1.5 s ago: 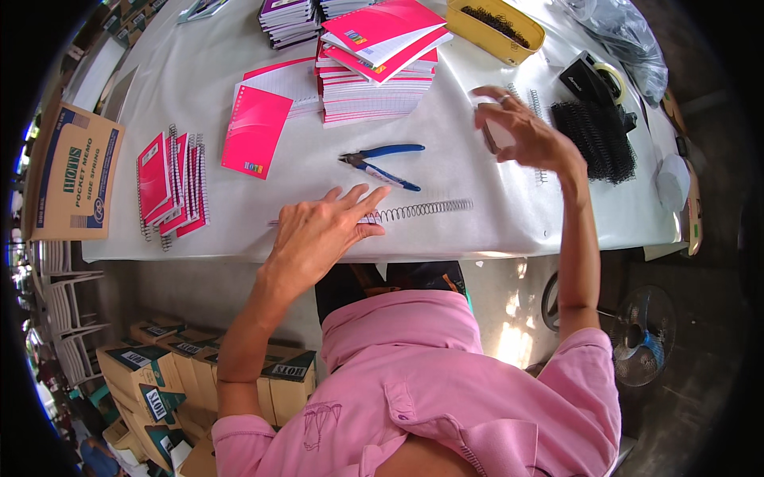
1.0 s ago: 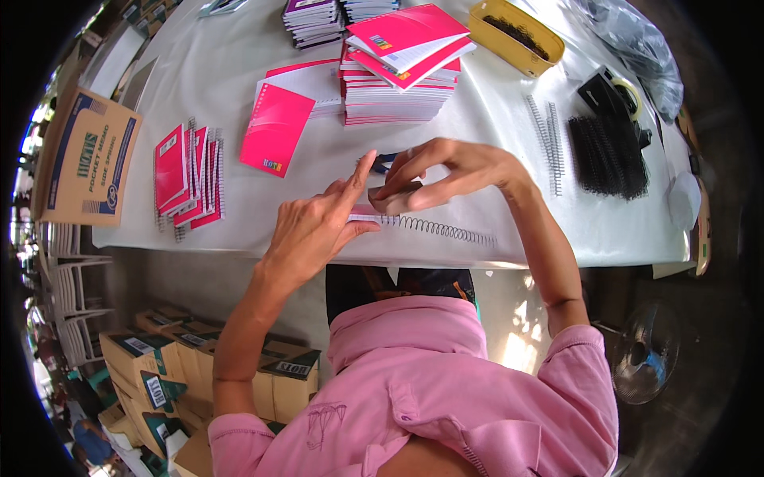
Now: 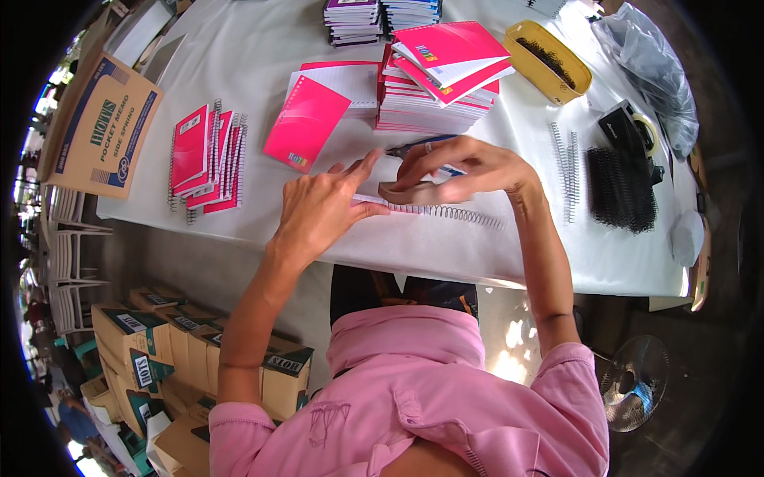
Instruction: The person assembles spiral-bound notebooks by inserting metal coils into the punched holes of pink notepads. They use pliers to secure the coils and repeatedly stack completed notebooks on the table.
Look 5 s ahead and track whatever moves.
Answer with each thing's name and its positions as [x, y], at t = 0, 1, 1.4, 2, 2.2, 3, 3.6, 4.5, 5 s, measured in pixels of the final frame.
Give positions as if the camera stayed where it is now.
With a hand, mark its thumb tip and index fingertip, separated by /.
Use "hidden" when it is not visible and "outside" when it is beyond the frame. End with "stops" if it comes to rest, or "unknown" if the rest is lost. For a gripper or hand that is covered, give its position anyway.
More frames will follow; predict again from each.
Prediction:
brown block: [408, 192] [402, 174] [491, 166] [547, 155] stops
blue-handled pliers: [420, 154] [420, 154] [420, 154] [430, 161] [446, 182] [400, 225] [477, 173] stops
pink notepad: [364, 203] [386, 205] [388, 206] [354, 175] [353, 177] [350, 179] [192, 151] stops
metal spiral coil: [442, 212] [410, 204] [404, 204] [359, 176] [365, 180] [371, 174] [213, 127] [213, 140] [213, 140]
pink notepad: [313, 112] [313, 112] [313, 112] [313, 112] [313, 112] [313, 112] [313, 112] [321, 88] [359, 149]
left hand: [381, 215]/[379, 146] [380, 207]/[346, 133] [373, 206]/[367, 154] [360, 208]/[337, 151] [372, 216]/[349, 165] [349, 203]/[349, 153] [262, 163]/[231, 114] [283, 102]/[253, 88] [254, 158]/[236, 85]
right hand: [426, 198]/[407, 182] [398, 180]/[397, 176] [486, 176]/[481, 156] [433, 175]/[431, 151] [443, 197]/[443, 172] [399, 225]/[397, 226] [341, 133]/[344, 134] [364, 74]/[344, 49] [396, 135]/[401, 123]

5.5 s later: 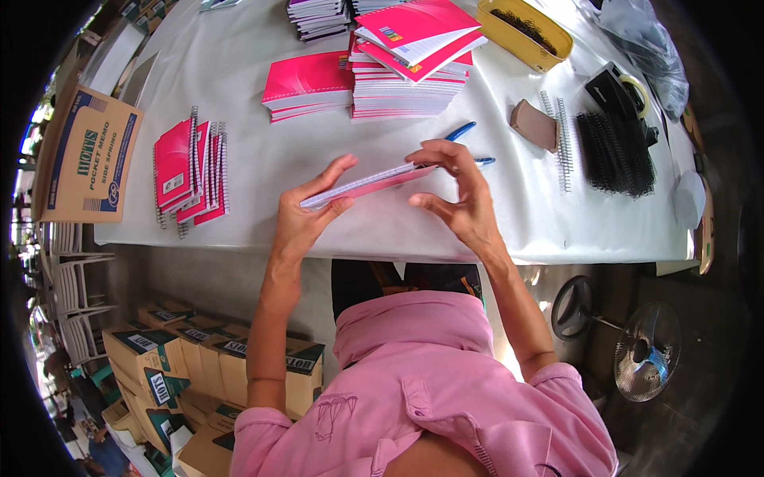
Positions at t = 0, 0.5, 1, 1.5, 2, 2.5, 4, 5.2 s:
brown block: [534, 124] [534, 124] [534, 124] [534, 124] [534, 124] [534, 124] [534, 130] [411, 173]
metal spiral coil: [553, 129] [553, 129] [553, 129] [557, 139] [528, 121] [441, 174] [458, 208] [448, 186]
left hand: [353, 200]/[344, 155] [358, 181]/[314, 125] [400, 188]/[398, 124] [403, 183]/[407, 136] [406, 183]/[397, 139] [408, 183]/[408, 141] [409, 216]/[419, 181] [387, 206]/[387, 131]
right hand: [407, 199]/[422, 148] [380, 188]/[396, 168] [386, 194]/[385, 182] [543, 97]/[550, 99] [510, 114]/[506, 101] [432, 185]/[431, 177] [542, 146]/[517, 130] [423, 172]/[404, 166]

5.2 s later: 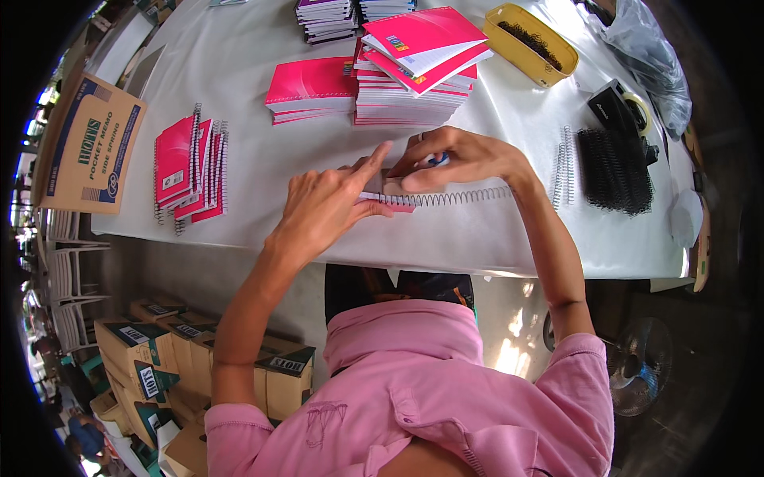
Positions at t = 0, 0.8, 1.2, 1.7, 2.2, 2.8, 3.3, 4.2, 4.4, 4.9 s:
brown block: [408, 184] [406, 166] [387, 164] [435, 152] [521, 129] stops
blue-handled pliers: [434, 160] [434, 160] [434, 160] [434, 160] [444, 161] [356, 206] [428, 167] [443, 169] stops
pink notepad: [364, 200] [368, 193] [370, 197] [372, 197] [354, 182] [335, 159] [160, 142] [170, 167] [183, 161] [182, 172]
metal spiral coil: [444, 198] [411, 194] [391, 195] [379, 190] [357, 159] [340, 156] [167, 135] [148, 189] [157, 183] [164, 187]
left hand: [383, 215]/[386, 140] [370, 199]/[339, 114] [366, 198]/[324, 122] [357, 199]/[339, 137] [339, 186]/[331, 149] [321, 196]/[325, 141] [179, 168]/[172, 126] [135, 149]/[164, 141] [159, 139]/[187, 139] [151, 150]/[132, 134]
right hand: [419, 184]/[401, 176] [404, 163]/[389, 162] [382, 162]/[380, 159] [434, 154]/[428, 146] [445, 177]/[434, 152] [356, 225]/[354, 206] [428, 179]/[427, 154] [176, 202]/[171, 153] [195, 126]/[219, 123] [311, 104]/[299, 69]

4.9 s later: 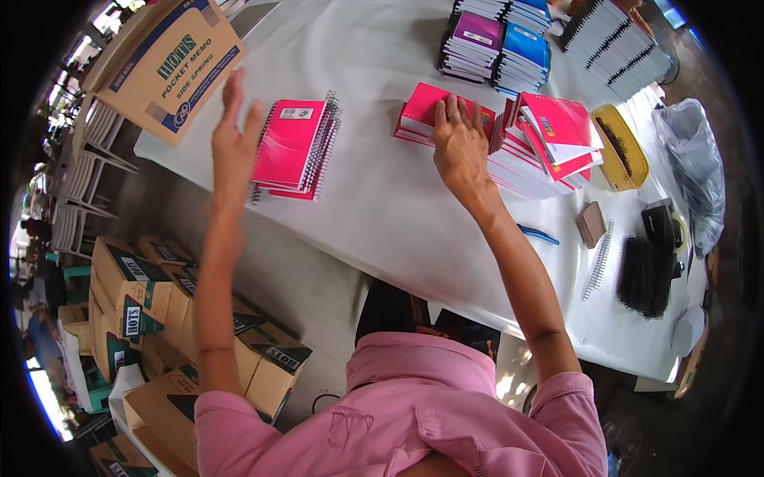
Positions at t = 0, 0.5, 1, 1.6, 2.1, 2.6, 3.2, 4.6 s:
brown block: [590, 224] [590, 224] [590, 224] [590, 224] [590, 224] [590, 224] [590, 224] [494, 247]
pink notepad: [444, 113] [464, 188] [479, 252] [479, 259] [481, 253] [478, 249] [475, 248] [458, 247]
metal spiral coil: [598, 261] [598, 261] [598, 261] [588, 256] [546, 259] [533, 268] [548, 268] [514, 269]
left hand: [265, 102]/[245, 73] [470, 236]/[473, 184] [465, 254]/[457, 178] [495, 267]/[519, 230] [499, 264]/[515, 224] [500, 264]/[514, 224] [497, 264]/[518, 224] [462, 263]/[493, 194]
right hand: [432, 134]/[435, 96] [473, 203]/[481, 181] [478, 259]/[485, 248] [602, 212]/[610, 219] [533, 256]/[530, 243] [521, 266]/[520, 255] [523, 265]/[527, 246] [518, 254]/[491, 236]

